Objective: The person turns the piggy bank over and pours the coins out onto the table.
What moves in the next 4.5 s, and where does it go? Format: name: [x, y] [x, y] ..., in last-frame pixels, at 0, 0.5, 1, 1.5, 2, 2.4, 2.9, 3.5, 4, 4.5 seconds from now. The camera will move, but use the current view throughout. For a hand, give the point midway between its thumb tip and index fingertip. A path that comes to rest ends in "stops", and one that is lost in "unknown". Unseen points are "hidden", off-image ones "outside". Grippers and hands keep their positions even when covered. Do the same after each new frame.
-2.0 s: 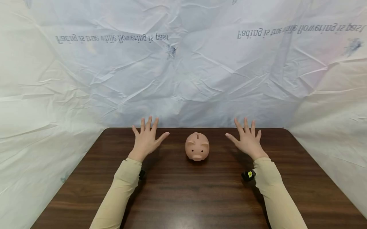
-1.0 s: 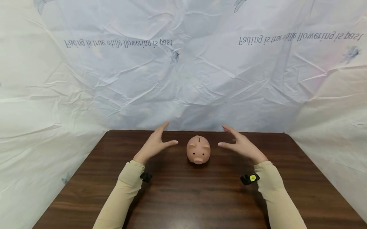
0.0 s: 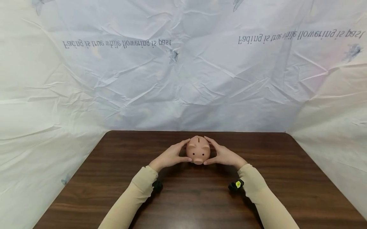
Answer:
pink piggy bank: [198, 150] [199, 136] [202, 122] [200, 123] [198, 121] [196, 122] [196, 122] [198, 116] [202, 118] [204, 117]
round black plug: hidden hidden hidden hidden hidden [196, 136] [197, 130] [199, 122] [205, 123] [210, 126]
left hand: [192, 150] [193, 137] [192, 124] [191, 121] [188, 115] [186, 113] [187, 113] [190, 116] [194, 118] [196, 118]
right hand: [205, 150] [208, 136] [214, 123] [214, 121] [209, 118] [207, 122] [206, 120] [210, 116] [219, 119] [212, 127]

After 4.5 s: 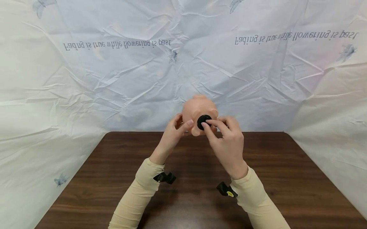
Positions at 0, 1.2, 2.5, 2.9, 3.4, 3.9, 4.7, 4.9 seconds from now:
round black plug: [204, 122] [200, 123] [201, 122] [215, 116] [255, 108] [260, 116] hidden hidden
right hand: [206, 124] [205, 124] [208, 122] [225, 116] [263, 107] [267, 118] [260, 151] [261, 153]

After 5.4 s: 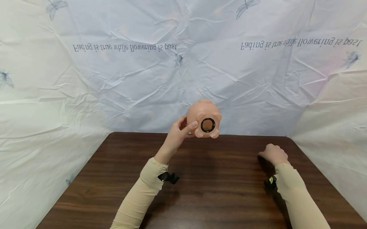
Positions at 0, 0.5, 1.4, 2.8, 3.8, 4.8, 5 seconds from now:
pink piggy bank: [204, 118] [205, 119] [207, 121] [207, 130] [215, 133] [206, 141] [212, 123]
left hand: [197, 118] [197, 119] [200, 120] [201, 131] [206, 135] [202, 138] [202, 126]
right hand: [266, 157] [264, 135] [228, 122] [222, 128] [226, 133] [214, 136] [224, 125]

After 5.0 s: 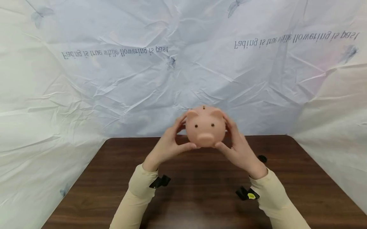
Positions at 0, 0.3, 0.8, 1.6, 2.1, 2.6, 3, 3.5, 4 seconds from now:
pink piggy bank: [205, 127] [200, 132] [201, 139] [198, 115] [200, 140] [201, 128] [202, 140] [202, 121] [202, 139]
left hand: [196, 130] [192, 132] [194, 137] [190, 118] [197, 140] [197, 129] [201, 141] [196, 125] [198, 138]
right hand: [218, 128] [211, 132] [209, 136] [209, 117] [207, 139] [209, 129] [209, 140] [212, 126] [211, 138]

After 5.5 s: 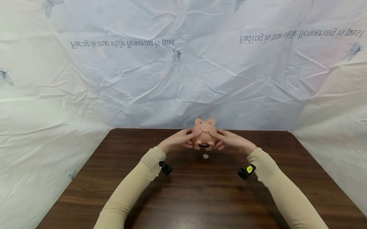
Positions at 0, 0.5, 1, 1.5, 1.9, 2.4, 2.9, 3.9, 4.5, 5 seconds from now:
pink piggy bank: [204, 134] [204, 142] [208, 113] [206, 137] [207, 121] [204, 135] [204, 137] [205, 117] [202, 129] [202, 127]
left hand: [200, 133] [201, 139] [202, 117] [201, 135] [202, 122] [201, 133] [200, 132] [199, 115] [199, 124] [198, 122]
right hand: [213, 131] [211, 139] [218, 118] [214, 136] [216, 124] [213, 136] [211, 133] [214, 115] [208, 127] [209, 126]

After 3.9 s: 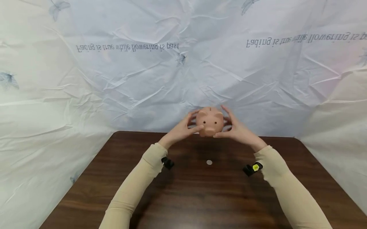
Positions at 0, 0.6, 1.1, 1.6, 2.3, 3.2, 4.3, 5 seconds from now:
pink piggy bank: [209, 122] [206, 134] [206, 132] [205, 123] [209, 117] [204, 135] [205, 134] [210, 117]
left hand: [204, 119] [203, 128] [202, 127] [202, 125] [203, 117] [201, 124] [201, 125] [201, 118]
right hand: [219, 120] [213, 132] [214, 131] [215, 126] [217, 117] [211, 126] [213, 121] [218, 118]

